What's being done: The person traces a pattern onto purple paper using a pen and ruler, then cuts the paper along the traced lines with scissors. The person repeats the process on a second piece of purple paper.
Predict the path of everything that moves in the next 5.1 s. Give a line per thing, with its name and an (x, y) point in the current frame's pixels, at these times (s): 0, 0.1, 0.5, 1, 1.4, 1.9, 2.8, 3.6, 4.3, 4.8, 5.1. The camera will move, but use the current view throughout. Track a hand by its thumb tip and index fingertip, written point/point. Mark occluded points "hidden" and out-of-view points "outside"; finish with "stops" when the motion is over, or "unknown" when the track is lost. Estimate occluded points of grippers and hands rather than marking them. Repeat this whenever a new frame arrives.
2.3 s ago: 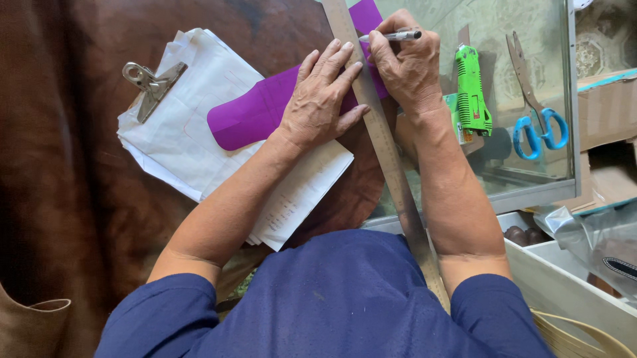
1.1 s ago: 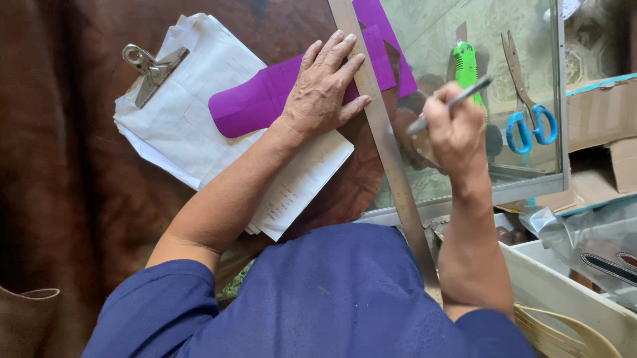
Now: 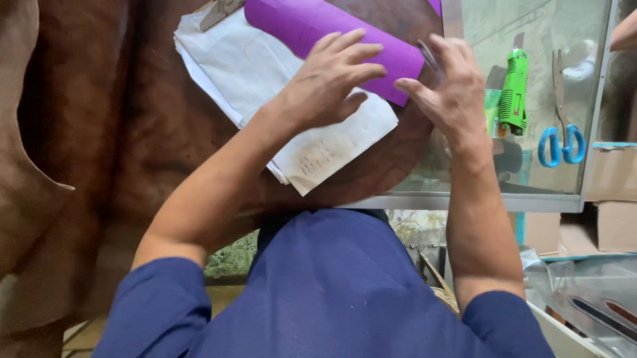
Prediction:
purple paper pattern piece: (333, 35) (334, 36) (344, 43) (336, 21) (297, 35) (319, 20) (316, 19) (314, 11) (316, 14) stops
ballpoint pen: (431, 60) (407, 56) (404, 41) (401, 42) (355, 83) (379, 37) (376, 28) (377, 27) (378, 22) (383, 21) (385, 18)
clipboard with white papers: (281, 92) (281, 92) (284, 82) (291, 77) (286, 76) (289, 78) (289, 78) (283, 73) (280, 72) stops
left hand: (360, 104)/(382, 81) (337, 118)/(351, 92) (305, 144)/(304, 108) (308, 116)/(302, 89) (322, 95)/(325, 59) (293, 107)/(282, 81) (292, 105)/(297, 69) (290, 99)/(292, 67) (287, 93)/(289, 69) (285, 94)/(275, 71) (284, 93)/(274, 70)
right hand: (404, 76)/(434, 43) (380, 87)/(423, 24) (376, 94)/(409, 38) (386, 76)/(405, 56) (327, 105)/(357, 81) (356, 59)/(365, 64) (350, 51)/(362, 51) (350, 51)/(364, 50) (350, 50)/(360, 46) (354, 50)/(364, 46) (356, 49)/(365, 45)

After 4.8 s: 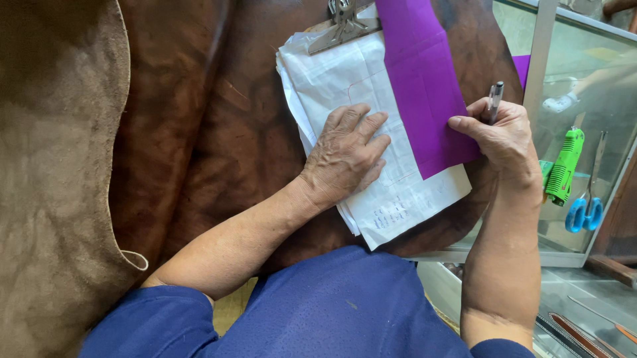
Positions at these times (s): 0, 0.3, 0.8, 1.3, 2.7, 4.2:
purple paper pattern piece: (420, 75) (421, 74) (418, 75) (416, 74) (420, 84) (369, 95)
ballpoint pen: (494, 104) (498, 103) (494, 104) (492, 103) (496, 114) (442, 141)
left hand: (379, 160)/(380, 141) (378, 159)/(379, 140) (376, 156)/(398, 138) (376, 160)/(397, 138) (388, 153)/(412, 138) (392, 169)/(392, 160)
right hand: (451, 121)/(465, 122) (453, 120)/(467, 121) (450, 121)/(464, 121) (449, 120)/(462, 121) (461, 131)/(468, 130) (421, 150)/(424, 150)

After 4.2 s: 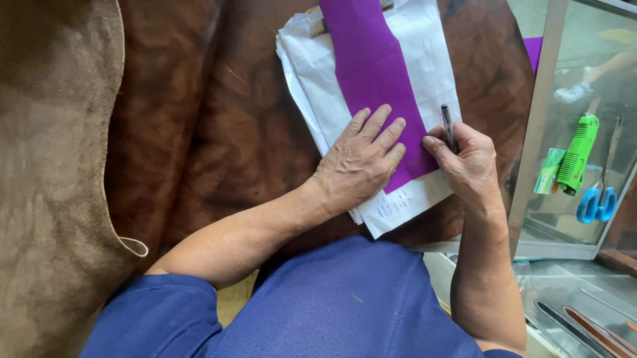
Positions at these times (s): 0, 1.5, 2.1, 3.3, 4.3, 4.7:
purple paper pattern piece: (373, 82) (374, 79) (467, 207) (520, 170) (535, 159) (546, 130)
long metal ruler: (533, 129) (533, 129) (533, 129) (544, 151) (574, 170) (567, 172)
ballpoint pen: (449, 129) (455, 129) (552, 203) (549, 259) (570, 272) (572, 271)
left hand: (397, 158)/(396, 148) (389, 164)/(397, 139) (444, 189)/(476, 153) (543, 146)/(567, 133) (561, 142)/(548, 128) (574, 95)/(554, 91)
right hand: (427, 138)/(430, 138) (424, 138)/(432, 133) (524, 224)/(522, 222) (534, 255)/(548, 257) (553, 260)/(562, 256) (549, 263)/(551, 259)

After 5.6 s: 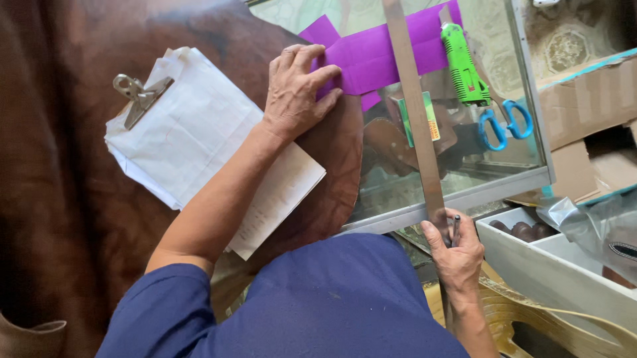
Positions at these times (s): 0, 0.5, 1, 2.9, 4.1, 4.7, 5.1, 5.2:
purple paper pattern piece: (368, 60) (378, 52) (394, 45) (325, 98) (373, 51) (385, 44) (382, 40) (384, 38)
long metal ruler: (416, 114) (415, 117) (389, 120) (424, 125) (429, 127) (394, 127) (401, 136) (400, 135)
ballpoint pen: (455, 231) (453, 228) (429, 231) (456, 225) (459, 241) (435, 230) (490, 220) (536, 211)
left hand: (335, 81)/(331, 67) (346, 80)/(348, 60) (363, 77)/(360, 59) (398, 13)/(401, 17) (378, 85)/(384, 57) (377, 68)/(382, 46) (385, 80)/(383, 41) (386, 80)/(382, 45)
right hand: (425, 225)/(441, 214) (424, 224)/(446, 204) (407, 228)/(426, 206) (427, 219)/(451, 200) (434, 233)/(454, 212) (416, 227)/(433, 204) (468, 213)/(468, 207) (502, 189)/(486, 192)

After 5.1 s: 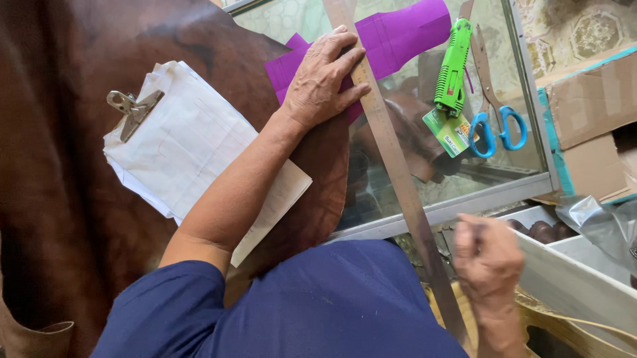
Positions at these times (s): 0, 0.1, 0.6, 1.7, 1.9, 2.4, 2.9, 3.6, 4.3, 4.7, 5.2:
long metal ruler: (388, 144) (388, 144) (386, 141) (376, 123) (372, 111) (374, 119) (376, 117) (376, 116) (376, 121) (379, 122) (383, 128)
ballpoint pen: (478, 235) (523, 229) (427, 65) (407, 64) (401, 60) (400, 59) (403, 57) (399, 56) (404, 61) (405, 59) (409, 58)
left hand: (369, 89)/(364, 49) (370, 88)/(364, 53) (370, 92)/(362, 48) (369, 93)/(357, 50) (368, 90)/(356, 49) (365, 95)/(355, 49) (367, 105)/(357, 54) (366, 103)/(357, 56) (362, 106)/(355, 56) (361, 101)/(356, 53) (368, 97)/(356, 48)
right hand: (454, 227)/(456, 219) (486, 205)/(473, 206) (402, 57)/(403, 61) (386, 60)/(392, 66) (382, 56)/(389, 63) (380, 61)/(389, 64) (380, 61)/(390, 62) (377, 61)/(388, 62) (379, 62)/(390, 68) (382, 60)/(392, 65) (384, 59)/(395, 62)

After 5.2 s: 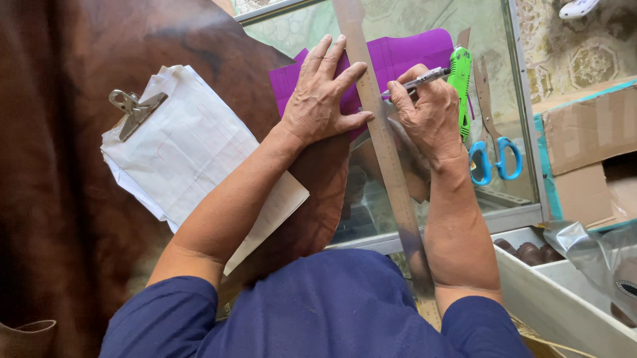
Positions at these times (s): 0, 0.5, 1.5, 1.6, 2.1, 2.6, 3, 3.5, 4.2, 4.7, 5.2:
purple paper pattern piece: (368, 70) (369, 67) (363, 68) (363, 68) (362, 72) (362, 71) (363, 71) (361, 73) (343, 103) (303, 146) (298, 130)
long metal ruler: (385, 147) (385, 148) (379, 145) (378, 145) (380, 149) (382, 149) (382, 150) (376, 136) (403, 122) (403, 128) (377, 115)
ballpoint pen: (416, 83) (409, 87) (393, 44) (394, 26) (397, 28) (397, 39) (413, 94) (383, 152) (412, 152) (413, 157) (396, 150)
left hand: (372, 115)/(364, 67) (371, 116)/(364, 66) (369, 117)/(363, 58) (368, 118)/(363, 59) (368, 118)/(362, 59) (370, 117)/(364, 58) (370, 117)/(364, 58) (364, 104)/(359, 57) (320, 76)/(337, 33) (289, 145)/(288, 102) (277, 137)/(257, 86)
right hand: (391, 82)/(402, 85) (386, 84)/(398, 87) (376, 62)/(388, 70) (374, 45)/(385, 57) (372, 27)/(376, 36) (378, 36)/(380, 47) (394, 92)/(393, 104) (369, 166)/(394, 141) (400, 166)/(422, 148) (397, 166)/(419, 151) (368, 149)/(382, 135)

